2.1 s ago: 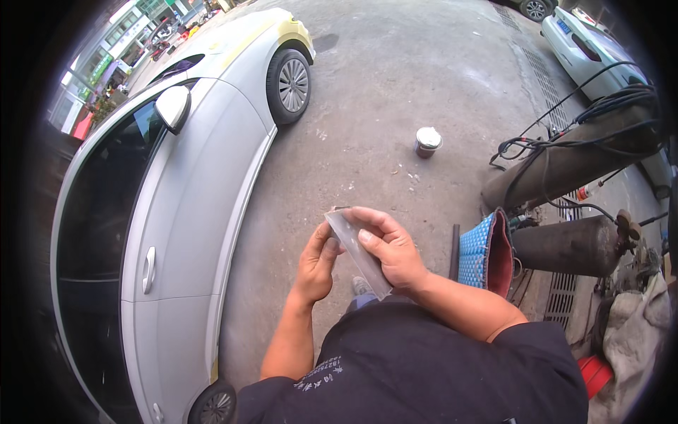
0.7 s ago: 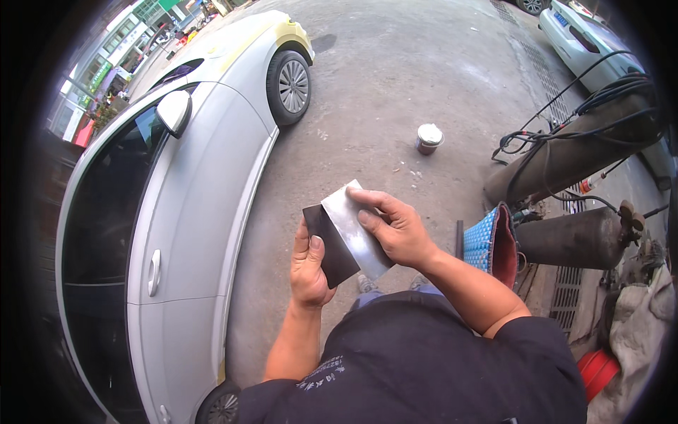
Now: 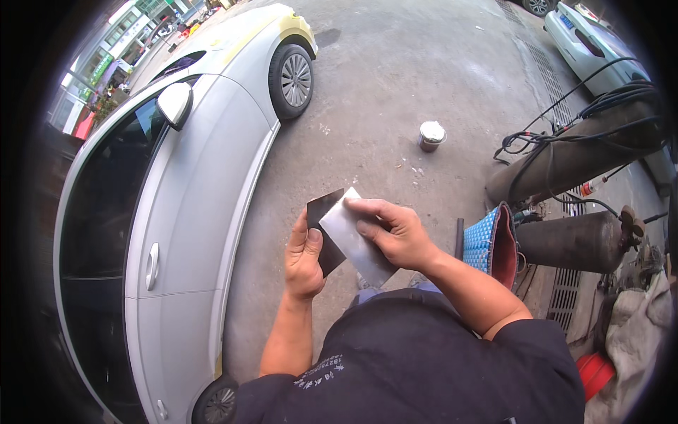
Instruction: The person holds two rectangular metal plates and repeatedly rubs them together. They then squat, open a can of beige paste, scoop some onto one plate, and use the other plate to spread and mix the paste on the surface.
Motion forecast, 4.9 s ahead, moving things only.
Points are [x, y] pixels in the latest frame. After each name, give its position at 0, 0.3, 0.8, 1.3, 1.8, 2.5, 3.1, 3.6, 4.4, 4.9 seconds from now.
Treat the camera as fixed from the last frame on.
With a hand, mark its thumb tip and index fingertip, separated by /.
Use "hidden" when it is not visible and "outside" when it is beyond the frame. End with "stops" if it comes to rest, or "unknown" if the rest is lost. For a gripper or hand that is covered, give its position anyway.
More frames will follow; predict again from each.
smudged gray metal plate: [359, 237] [362, 247] [391, 260] [363, 219] [360, 240] [322, 208] [323, 188] [390, 154] [423, 154] [433, 155]
dark metal plate: [327, 231] [331, 241] [324, 262] [338, 271] [313, 242] [311, 228] [313, 220] [322, 181] [381, 135] [370, 144]
left hand: [313, 231]/[311, 202] [320, 234]/[325, 207] [314, 255]/[325, 234] [332, 258]/[340, 254] [304, 229]/[311, 225] [306, 224]/[307, 217] [306, 213]/[310, 208] [308, 172]/[309, 170] [380, 134]/[369, 124] [362, 137]/[359, 130]
right hand: [363, 227]/[353, 206] [362, 244]/[350, 224] [385, 253]/[364, 235] [369, 218]/[357, 194] [365, 236]/[359, 219] [328, 204]/[325, 172] [325, 211]/[317, 189] [397, 169]/[389, 140] [441, 174]/[420, 143] [439, 147]/[421, 123]

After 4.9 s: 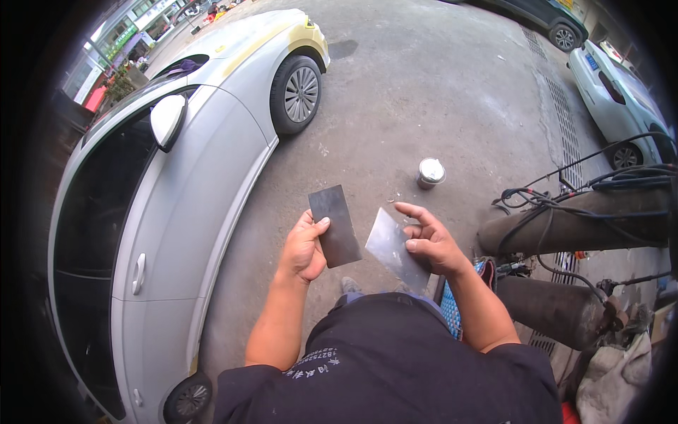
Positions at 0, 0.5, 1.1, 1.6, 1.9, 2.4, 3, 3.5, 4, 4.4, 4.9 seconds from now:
smudged gray metal plate: [398, 250] [375, 232] [355, 212] [344, 233] [302, 210] [304, 210] [308, 216] [311, 209] [325, 240] [316, 216] [318, 244]
dark metal plate: [335, 226] [297, 224] [299, 266] [324, 271] [311, 248] [371, 213] [348, 236] [343, 235] [331, 223] [342, 231] [337, 228]
left hand: [327, 218]/[327, 207] [294, 220]/[290, 209] [295, 226]/[310, 240] [336, 238]/[341, 239] [301, 215]/[309, 217] [297, 215]/[303, 203] [307, 223]/[320, 214] [318, 224]/[333, 216] [329, 241]/[333, 234] [323, 229]/[333, 223] [318, 229]/[328, 219]
right hand: [406, 245]/[395, 207] [377, 224]/[379, 193] [364, 209]/[374, 175] [357, 197]/[361, 170] [354, 233]/[357, 191] [379, 210]/[392, 169] [359, 229]/[355, 192] [356, 234]/[351, 201] [347, 222]/[332, 190] [347, 233]/[344, 202] [349, 227]/[336, 197]

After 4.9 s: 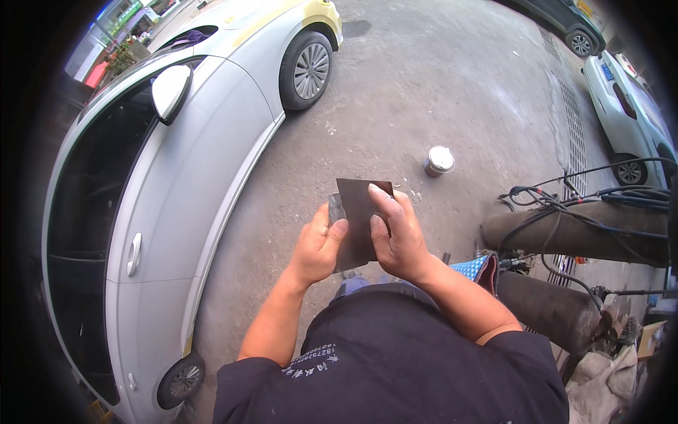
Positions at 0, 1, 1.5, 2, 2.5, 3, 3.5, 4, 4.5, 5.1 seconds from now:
smudged gray metal plate: [341, 233] [344, 236] [342, 240] [341, 234] [338, 215] [346, 205] [342, 205] [354, 228] [344, 228] [325, 214]
dark metal plate: [367, 219] [365, 207] [354, 217] [353, 212] [382, 216] [383, 190] [383, 197] [383, 182] [396, 158] [390, 187]
left hand: [343, 218]/[353, 207] [342, 219]/[354, 202] [313, 204]/[355, 192] [311, 201]/[357, 190] [311, 200]/[333, 178] [338, 213]/[336, 185] [338, 210]/[341, 184] [344, 216]/[351, 195] [334, 221]/[342, 206] [315, 206]/[320, 190]
right hand: [378, 218]/[371, 186] [377, 220]/[363, 187] [364, 223]/[346, 197] [361, 222]/[343, 193] [387, 226]/[382, 196] [388, 198]/[395, 167] [395, 188]/[398, 155] [391, 189]/[392, 158] [401, 162]/[421, 126] [395, 181]/[414, 142]

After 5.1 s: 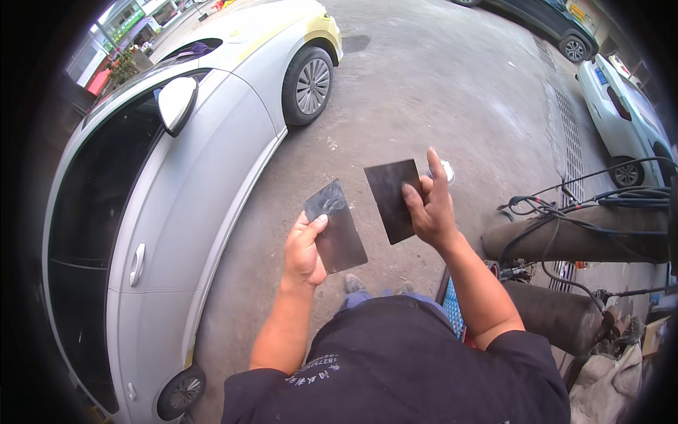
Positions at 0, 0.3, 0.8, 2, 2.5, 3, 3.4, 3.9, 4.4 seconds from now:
smudged gray metal plate: [336, 227] [342, 229] [343, 229] [349, 264] [340, 271] [350, 282] [333, 269] [311, 251] [349, 266]
dark metal plate: [397, 200] [384, 234] [408, 197] [394, 252] [395, 230] [380, 218] [372, 242] [377, 236] [375, 233]
left hand: [326, 219]/[330, 204] [335, 218]/[340, 202] [341, 214]/[344, 211] [366, 236]/[367, 237] [355, 241]/[355, 247] [375, 245]/[377, 245] [352, 233]/[349, 244] [318, 211]/[326, 215] [360, 230]/[357, 240]
right hand: [402, 195]/[420, 158] [380, 218]/[390, 180] [407, 185]/[425, 152] [387, 250]/[378, 208] [392, 223]/[402, 183] [379, 209]/[397, 172] [370, 234]/[380, 190] [380, 228]/[395, 186] [383, 215]/[394, 182]

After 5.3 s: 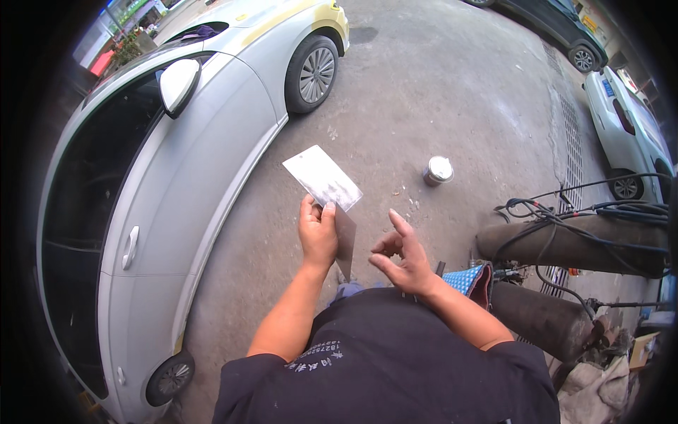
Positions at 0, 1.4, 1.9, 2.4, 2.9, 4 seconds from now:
smudged gray metal plate: [344, 240] [348, 250] [353, 247] [376, 203] [362, 241] [405, 191]
dark metal plate: [323, 181] [332, 179] [343, 175] [354, 182] [317, 165] [344, 202]
left hand: [330, 204]/[324, 192] [312, 226]/[328, 179] [319, 224]/[334, 176] [333, 208]/[341, 175] [312, 191]/[306, 156] [327, 195]/[340, 178]
right hand: [374, 255]/[390, 211] [354, 227]/[342, 201] [356, 223]/[344, 198] [374, 202]/[366, 178] [374, 225]/[370, 198] [410, 184]/[401, 154]

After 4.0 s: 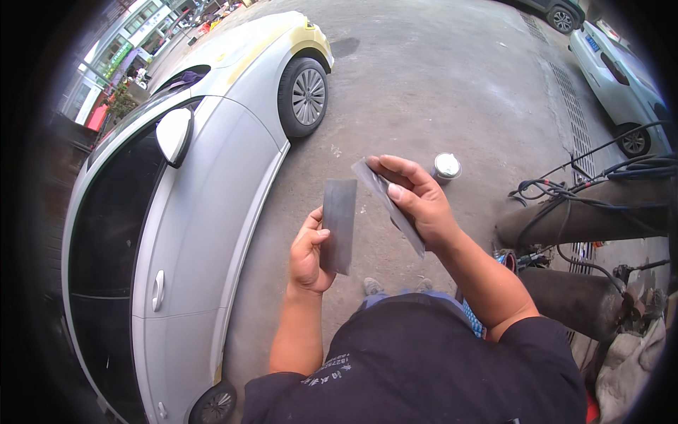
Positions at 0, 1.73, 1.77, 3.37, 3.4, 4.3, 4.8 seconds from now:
smudged gray metal plate: [389, 207] [397, 250] [395, 249] [373, 250] [373, 254] [375, 271] [384, 238]
dark metal plate: [338, 226] [337, 231] [335, 229] [324, 252] [326, 255] [342, 267] [348, 280]
left hand: [320, 223]/[331, 203] [345, 252]/[320, 198] [344, 251]/[319, 197] [310, 229]/[316, 226] [315, 231]/[320, 225] [349, 244]/[354, 247] [353, 252]/[356, 257]
right hand: [392, 200]/[379, 171] [398, 231]/[373, 209] [396, 229]/[371, 208] [379, 257]/[362, 238] [378, 259]/[361, 243] [377, 276]/[361, 260] [387, 246]/[381, 228]

